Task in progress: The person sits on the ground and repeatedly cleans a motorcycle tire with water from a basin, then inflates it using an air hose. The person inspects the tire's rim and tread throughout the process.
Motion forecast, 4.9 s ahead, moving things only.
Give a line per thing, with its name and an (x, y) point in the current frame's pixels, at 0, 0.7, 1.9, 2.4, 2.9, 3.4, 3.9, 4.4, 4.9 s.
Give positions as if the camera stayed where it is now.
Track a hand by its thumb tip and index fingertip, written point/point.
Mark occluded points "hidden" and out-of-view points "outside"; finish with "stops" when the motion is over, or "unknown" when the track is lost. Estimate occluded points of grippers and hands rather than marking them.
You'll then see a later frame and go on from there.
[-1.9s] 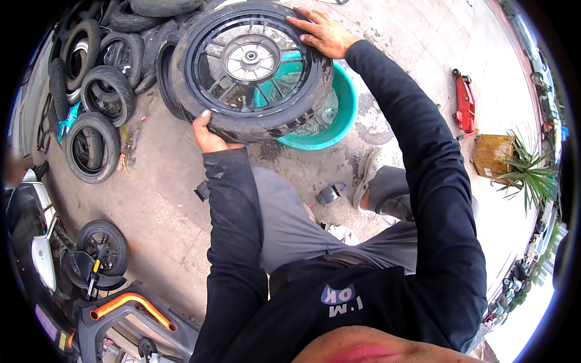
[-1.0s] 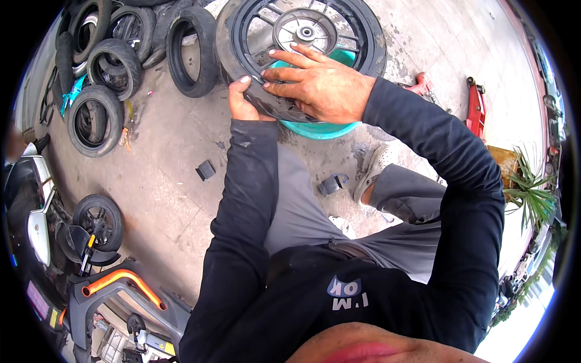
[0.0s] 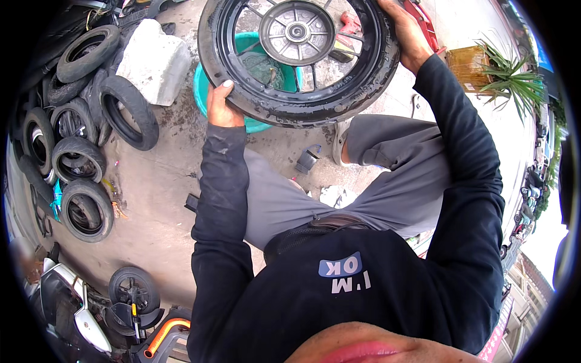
black motorcycle wheel with tire: (298, 44) (319, 44) (429, 179) (428, 158) (433, 174) (432, 170) (442, 172) (426, 174) (428, 175)
small metal valve tool: hidden hidden hidden hidden (426, 252) (417, 177) (431, 180) stops
left hand: (225, 83)/(224, 66) (243, 83)/(245, 64) (440, 170)/(451, 156) (449, 154)/(459, 133) (454, 170)/(451, 148) (458, 166)/(458, 142) (441, 174)/(441, 157) (448, 158)/(438, 158) (449, 161)/(442, 160)
right hand: outside/(365, 3) (393, 10)/(379, 12) (373, 289)/(372, 290) (386, 266)/(389, 262) (426, 252)/(425, 252) (417, 182)/(415, 182) (430, 182)/(428, 182) stops

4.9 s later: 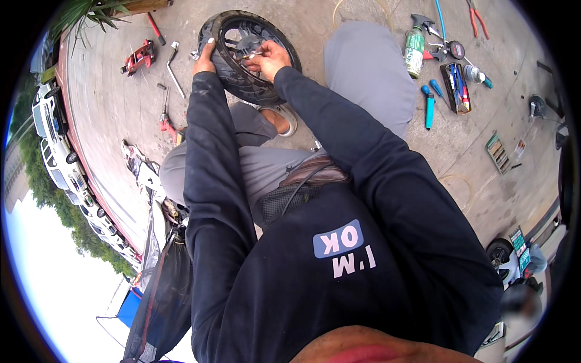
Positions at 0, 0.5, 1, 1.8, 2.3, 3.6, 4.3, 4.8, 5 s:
left hand: (208, 41)/(219, 42) (209, 43)/(217, 47) (213, 41)/(221, 46) (218, 49)/(223, 51) (211, 50)/(220, 51) (219, 49)/(219, 50) stops

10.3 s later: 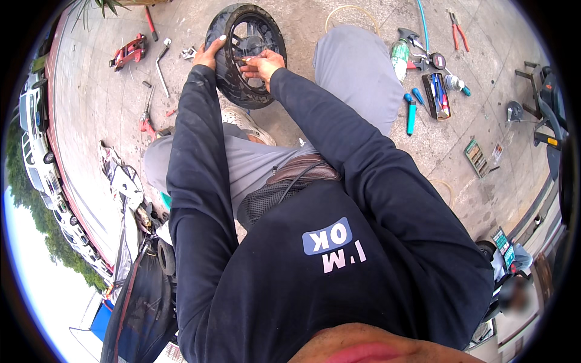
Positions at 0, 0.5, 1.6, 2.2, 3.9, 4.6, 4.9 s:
black motorcycle wheel with tire: (246, 53) (246, 53) (246, 53) (245, 52) (240, 82) (249, 80) (249, 72)
left hand: (220, 39)/(219, 42) (220, 39)/(220, 42) (223, 37)/(219, 40) (223, 37)/(217, 41) (235, 83)/(223, 70) (224, 81)/(211, 59) (224, 62)/(212, 43)
right hand: (247, 60)/(255, 59) (248, 60)/(252, 59) (248, 60)/(255, 59) (249, 61)/(255, 59) (243, 73)/(237, 62) (247, 60)/(238, 48) (242, 46)/(232, 32)

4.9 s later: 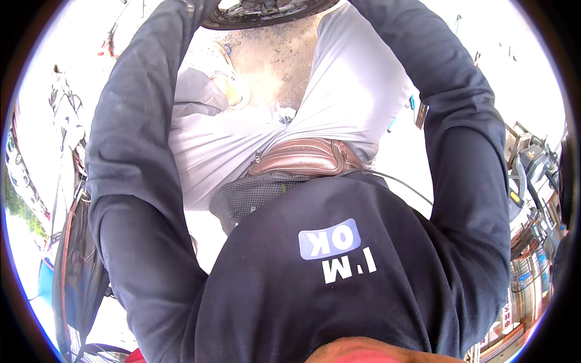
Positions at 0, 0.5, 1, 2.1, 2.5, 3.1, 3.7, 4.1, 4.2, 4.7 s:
black motorcycle wheel with tire: (265, 10) outside outside outside outside (169, 41) (149, 115) (147, 109) stops
left hand: outside outside outside outside outside (148, 67)/(132, 43) (130, 111)/(121, 93) (127, 126)/(122, 126) (136, 128)/(134, 130) (127, 118)/(128, 121)
right hand: outside outside outside outside outside (195, 24)/(172, 6) (133, 112)/(126, 93) (134, 98)/(136, 80) (132, 95)/(136, 82) (126, 96)/(133, 81)

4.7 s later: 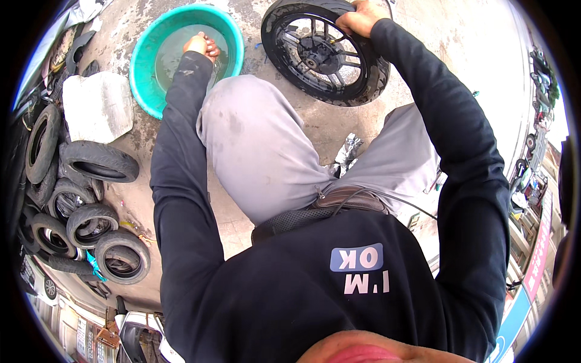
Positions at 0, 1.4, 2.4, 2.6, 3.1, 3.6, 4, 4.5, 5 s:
black motorcycle wheel with tire: (323, 53) (320, 51) (330, 59) (336, 64) (340, 71) (396, 88) (448, 107) (437, 92) (432, 80)
left hand: (202, 33)/(206, 38) (174, 62)/(175, 70) (323, 32)/(346, 1) (336, 52)/(348, 18) (351, 47)/(346, 18) (387, 59)/(372, 27) (445, 104)/(430, 71) (437, 99)/(438, 74) (436, 72)/(444, 46)
right hand: (344, 24)/(353, 22) (359, 30)/(360, 36) (337, 37)/(342, 21) (352, 61)/(348, 24) (364, 62)/(363, 46) (427, 89)/(419, 48) (459, 118)/(457, 85) (449, 133)/(449, 129) (442, 149)/(444, 153)

